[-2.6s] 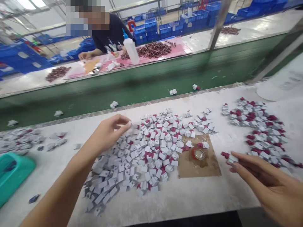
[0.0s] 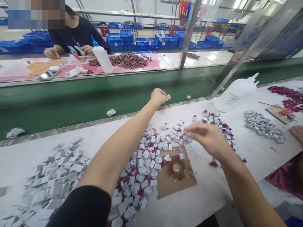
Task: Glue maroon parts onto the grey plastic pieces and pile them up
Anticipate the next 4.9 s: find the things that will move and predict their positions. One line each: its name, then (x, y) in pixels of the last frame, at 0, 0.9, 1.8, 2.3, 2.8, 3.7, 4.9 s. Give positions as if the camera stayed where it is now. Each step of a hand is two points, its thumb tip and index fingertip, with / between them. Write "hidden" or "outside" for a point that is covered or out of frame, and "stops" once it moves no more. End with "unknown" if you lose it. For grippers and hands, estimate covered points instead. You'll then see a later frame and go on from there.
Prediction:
maroon and grey plastic part: (168, 97) (161, 118) stops
grey plastic piece: (154, 100) (159, 119) stops
maroon and grey plastic part: (186, 131) hidden (185, 176) (197, 181) (201, 197) (152, 118) (162, 111)
grey plastic piece: hidden (67, 152) (178, 212) (179, 195) (190, 192) (146, 118) (159, 112)
maroon and grey plastic part: (188, 97) (188, 97) (188, 97) (188, 97) (188, 97) (146, 102) (221, 192)
left hand: (169, 94)/(166, 94) (86, 139)/(75, 141) (174, 213)/(182, 206) (182, 197)/(182, 189) (192, 194)/(192, 186) (149, 116)/(150, 114) (97, 142)/(86, 147)

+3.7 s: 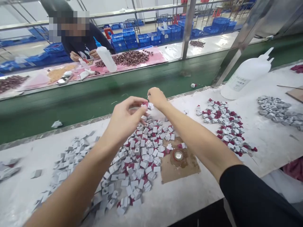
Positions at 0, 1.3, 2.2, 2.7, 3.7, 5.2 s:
maroon and grey plastic part: (149, 106) (82, 122) stops
grey plastic piece: (143, 106) (79, 124) stops
maroon and grey plastic part: (149, 95) (226, 185) (209, 164) (184, 159) (186, 164) (170, 91)
grey plastic piece: hidden hidden hidden (172, 174) (177, 158) hidden
maroon and grey plastic part: (193, 85) (193, 85) (193, 85) (193, 85) (193, 85) (193, 138)
left hand: (149, 106)/(150, 104) (107, 133)/(98, 137) (172, 197)/(181, 184) (174, 176)/(173, 170) (182, 161)/(181, 158) (173, 89)/(169, 88)
right hand: (151, 99)/(147, 97) (228, 185)/(227, 180) (212, 166)/(209, 163) (190, 159)/(183, 154) (189, 160)/(185, 153) (194, 142)/(195, 140)

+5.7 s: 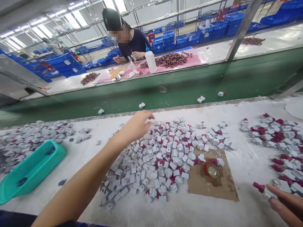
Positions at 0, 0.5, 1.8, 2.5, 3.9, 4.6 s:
maroon and grey plastic part: (242, 168) (244, 181) (236, 182) (234, 199) (196, 176) (157, 147)
grey plastic piece: hidden (140, 120) (207, 182) (215, 188) (190, 171) (160, 144)
left hand: (150, 122)/(154, 122) (145, 121)/(141, 121) (216, 190)/(212, 184) (234, 205)/(225, 193) (198, 187)/(194, 174) (165, 146)/(164, 144)

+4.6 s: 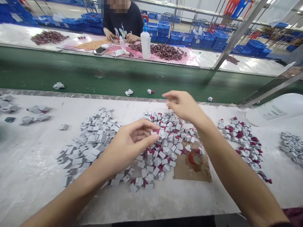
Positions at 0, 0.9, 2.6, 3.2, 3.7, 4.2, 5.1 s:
maroon and grey plastic part: (160, 132) (169, 64) (182, 103) stops
grey plastic piece: (154, 133) hidden (179, 103) stops
maroon and grey plastic part: (150, 91) (151, 90) hidden (225, 188) (226, 185) (223, 167) (226, 168)
grey plastic piece: hidden hidden hidden (173, 161) (192, 168) (210, 175) (211, 165)
left hand: (162, 134)/(159, 133) (166, 69)/(162, 66) (128, 130)/(127, 126) (159, 157)/(163, 155) (183, 190)/(192, 187) (198, 175)/(196, 169) (203, 165)/(201, 161)
right hand: (168, 102)/(162, 97) (145, 91)/(147, 87) unknown

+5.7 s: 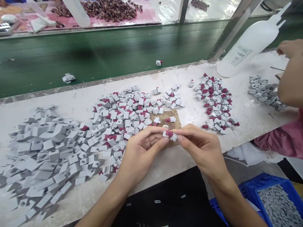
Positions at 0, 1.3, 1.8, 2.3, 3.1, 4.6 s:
maroon and grey plastic part: (172, 136) (143, 62) outside stops
grey plastic piece: (166, 134) hidden outside stops
maroon and grey plastic part: (159, 63) hidden hidden (186, 130) (168, 129) (136, 82)
grey plastic piece: hidden hidden hidden (51, 136) (152, 144) (133, 81)
maroon and grey plastic part: hidden (187, 39) (187, 39) (187, 39) (187, 39) (161, 58)
left hand: (171, 136)/(171, 132) (153, 68)/(148, 65) (54, 129)/(55, 127) (61, 139)/(61, 139) (157, 146)/(158, 140) (139, 82)/(139, 80)

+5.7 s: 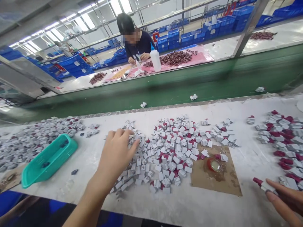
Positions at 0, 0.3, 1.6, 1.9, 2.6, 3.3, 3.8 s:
maroon and grey plastic part: hidden hidden (241, 176) (242, 178) (201, 140) (210, 94) (199, 96)
grey plastic piece: hidden (142, 137) (219, 169) (222, 169) (189, 138) (194, 112) (196, 97)
maroon and grey plastic part: (260, 90) (260, 90) (260, 90) (260, 90) (227, 100) (243, 159) hidden
left hand: (139, 137)/(136, 135) (142, 138)/(141, 138) (220, 170)/(221, 168) (222, 171)/(225, 170) (194, 141)/(188, 138) (212, 93)/(206, 92) (152, 132)/(151, 127)

